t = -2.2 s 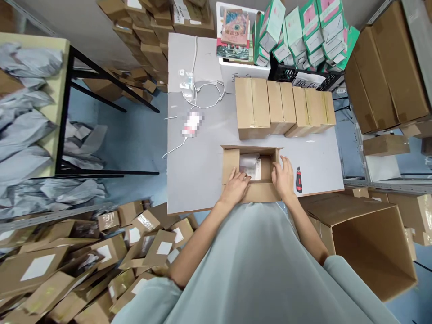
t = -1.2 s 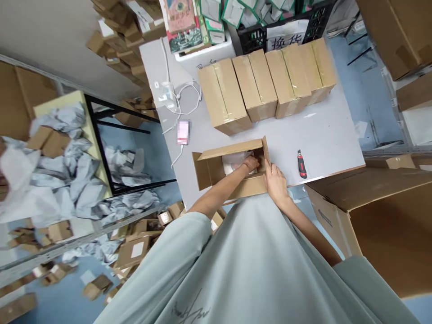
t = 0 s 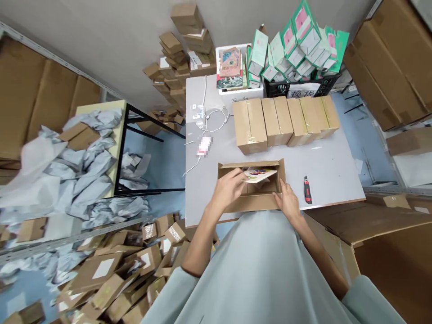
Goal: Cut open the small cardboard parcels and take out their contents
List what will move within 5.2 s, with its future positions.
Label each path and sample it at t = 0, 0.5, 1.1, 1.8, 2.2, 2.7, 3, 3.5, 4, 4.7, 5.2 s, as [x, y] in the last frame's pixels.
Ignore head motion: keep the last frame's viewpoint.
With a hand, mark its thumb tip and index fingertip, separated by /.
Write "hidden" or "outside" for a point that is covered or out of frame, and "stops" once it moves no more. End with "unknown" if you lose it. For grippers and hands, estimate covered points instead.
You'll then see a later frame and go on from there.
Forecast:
open cardboard box: [251, 186] [174, 234] stops
children's math book: [259, 175] [240, 165] [244, 178] [223, 168] [213, 160] [235, 164] [238, 166] [243, 163] [241, 177] [229, 172] [222, 177]
left hand: [243, 180]/[248, 181] [216, 186]/[218, 181] [213, 201]/[215, 204] [208, 187]/[212, 174] [216, 184]/[209, 179] [216, 186]/[226, 179] [221, 190]/[231, 185] [242, 198]/[247, 189] [213, 204]/[216, 191] [222, 199]/[229, 197] [212, 206]/[209, 194]
right hand: [276, 192]/[279, 179] [257, 180]/[261, 169] [279, 163]/[264, 165] [224, 198]/[236, 179] [228, 200]/[230, 177] [251, 187]/[249, 182] [255, 182]/[256, 172] [228, 202]/[239, 178] [255, 192]/[249, 183] [234, 196]/[236, 178] [228, 190]/[232, 182]

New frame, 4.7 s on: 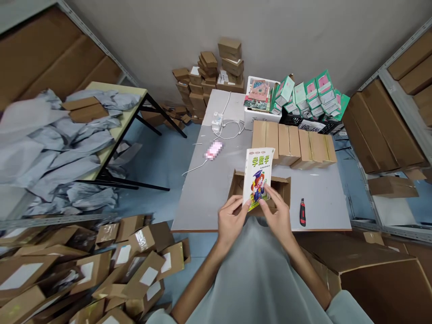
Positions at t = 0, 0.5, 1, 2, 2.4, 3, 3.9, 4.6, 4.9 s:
children's math book: [259, 178] [257, 181] [259, 193] [274, 194] [277, 197] [286, 184] [292, 193] [268, 201] [272, 181]
left hand: [250, 201]/[253, 200] [239, 206]/[238, 194] [234, 209]/[238, 208] [271, 216]/[268, 204] [280, 224]/[275, 217] [288, 222]/[291, 210] [310, 232]/[315, 228] [258, 199]/[256, 200] [260, 198]/[259, 193]
right hand: [261, 200]/[262, 185] [261, 192]/[259, 188] [261, 203]/[260, 198] [292, 209]/[282, 202] [301, 211]/[287, 202] [284, 215]/[283, 196] [291, 200]/[273, 191] [293, 206]/[289, 207] [289, 191]/[286, 182]

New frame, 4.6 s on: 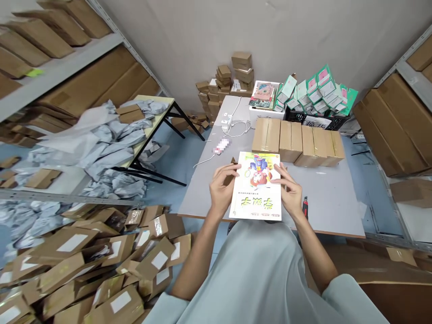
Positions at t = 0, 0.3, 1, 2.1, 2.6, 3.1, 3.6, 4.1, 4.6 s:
open cardboard box: [235, 167] [235, 167] [235, 167] [235, 167] [254, 169] [215, 200] [116, 284] outside [118, 323]
children's math book: [257, 185] [265, 169] [254, 157] [263, 100] stops
left hand: [240, 175]/[239, 177] [243, 175]/[245, 173] [254, 158]/[239, 148] [242, 116]/[241, 114] [232, 181]/[233, 185] [193, 228]/[200, 229] [117, 323]/[138, 309] outside [156, 279]/[155, 283]
right hand: [273, 182]/[270, 185] [275, 173]/[275, 167] [267, 155]/[264, 156] [270, 119]/[271, 122] [282, 191]/[279, 195] [252, 204]/[252, 206] [174, 242]/[185, 240] [131, 303]/[138, 303] [160, 260]/[166, 258]

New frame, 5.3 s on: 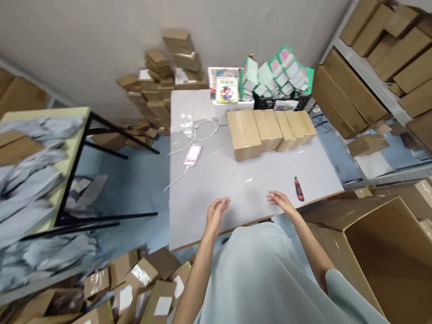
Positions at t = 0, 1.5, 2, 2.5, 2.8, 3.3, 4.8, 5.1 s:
small taped parcel with white label: [305, 125] [301, 124] [318, 150] [265, 191] [246, 199] [247, 197] [247, 187] [244, 180]
left hand: [224, 199]/[223, 202] [300, 155]/[295, 158] [264, 175]/[260, 177] [234, 190]/[233, 195] [227, 195]/[225, 197] [225, 205]/[226, 206] [222, 189]/[228, 191] [225, 189]/[230, 191]
right hand: [269, 194]/[267, 193] [296, 135]/[306, 129] [315, 160]/[326, 158] [277, 209]/[278, 190] [265, 210]/[256, 192] unknown

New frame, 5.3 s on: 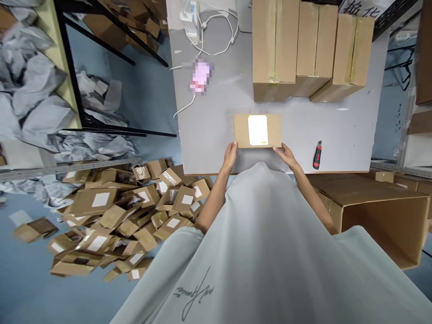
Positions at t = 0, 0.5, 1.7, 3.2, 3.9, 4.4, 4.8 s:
small taped parcel with white label: [257, 131] [261, 133] [265, 143] [264, 145] [276, 146] [291, 147] [281, 146]
left hand: [235, 140]/[238, 143] [239, 144]/[239, 142] [245, 159]/[242, 148] [241, 145]/[240, 143] [260, 148]/[262, 144] [273, 153]/[271, 149] [260, 153]/[256, 140]
right hand: [273, 146]/[273, 142] [280, 149]/[281, 142] [281, 158]/[281, 150] [287, 149]/[285, 142] [296, 148]/[294, 144] [308, 146]/[300, 145] [305, 145]/[301, 146]

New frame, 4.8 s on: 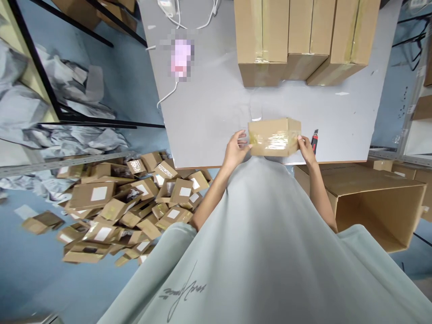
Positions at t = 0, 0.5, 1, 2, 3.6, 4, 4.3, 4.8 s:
small taped parcel with white label: [274, 137] [244, 139] [229, 141] [262, 134] stops
large taped cardboard parcel: [262, 38] [262, 38] [262, 38] [262, 38] [282, 29] [288, 31] [296, 32] [295, 32]
narrow taped cardboard parcel: [310, 33] [310, 33] [310, 33] [310, 33] [310, 33] [310, 33] [334, 41] [344, 33]
cardboard parcel with yellow tape: [350, 38] [350, 38] [350, 38] [350, 38] hidden hidden [362, 56] [368, 52]
left hand: [251, 145]/[246, 131] [219, 132]/[225, 140] [205, 132]/[212, 139] [239, 76]/[218, 68] [271, 62]/[255, 51] [274, 64]/[260, 51] [281, 65]/[267, 52] [269, 93]/[255, 78]
right hand: [299, 136]/[296, 136] [258, 151]/[263, 132] [226, 171]/[220, 145] unknown

